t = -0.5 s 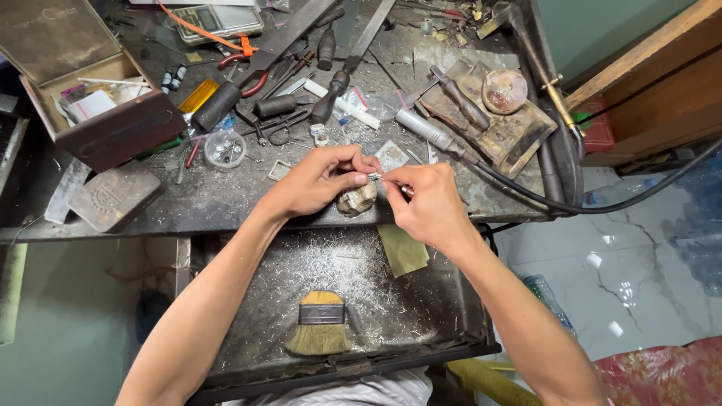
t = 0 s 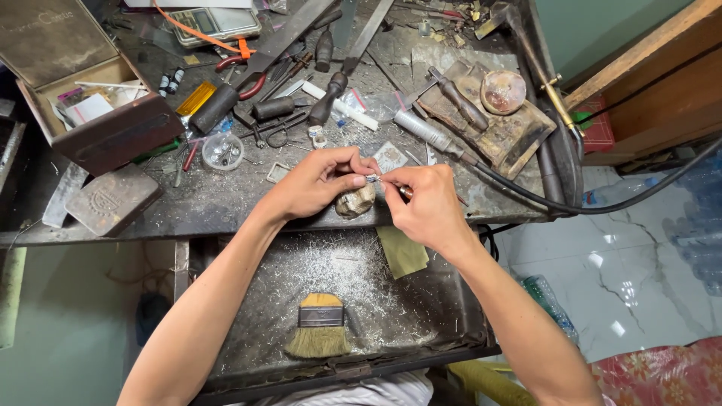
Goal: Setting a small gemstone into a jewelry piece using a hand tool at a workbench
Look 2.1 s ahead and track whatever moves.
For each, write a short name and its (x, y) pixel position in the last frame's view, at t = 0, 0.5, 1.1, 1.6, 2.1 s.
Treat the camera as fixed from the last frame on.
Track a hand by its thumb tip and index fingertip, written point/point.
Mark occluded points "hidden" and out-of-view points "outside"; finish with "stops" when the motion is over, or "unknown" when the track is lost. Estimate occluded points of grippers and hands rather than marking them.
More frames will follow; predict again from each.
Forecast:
right hand: (389, 182)/(378, 187) (388, 183)/(383, 188) (385, 184)/(383, 190) (389, 186)/(386, 198) (386, 185)/(395, 208)

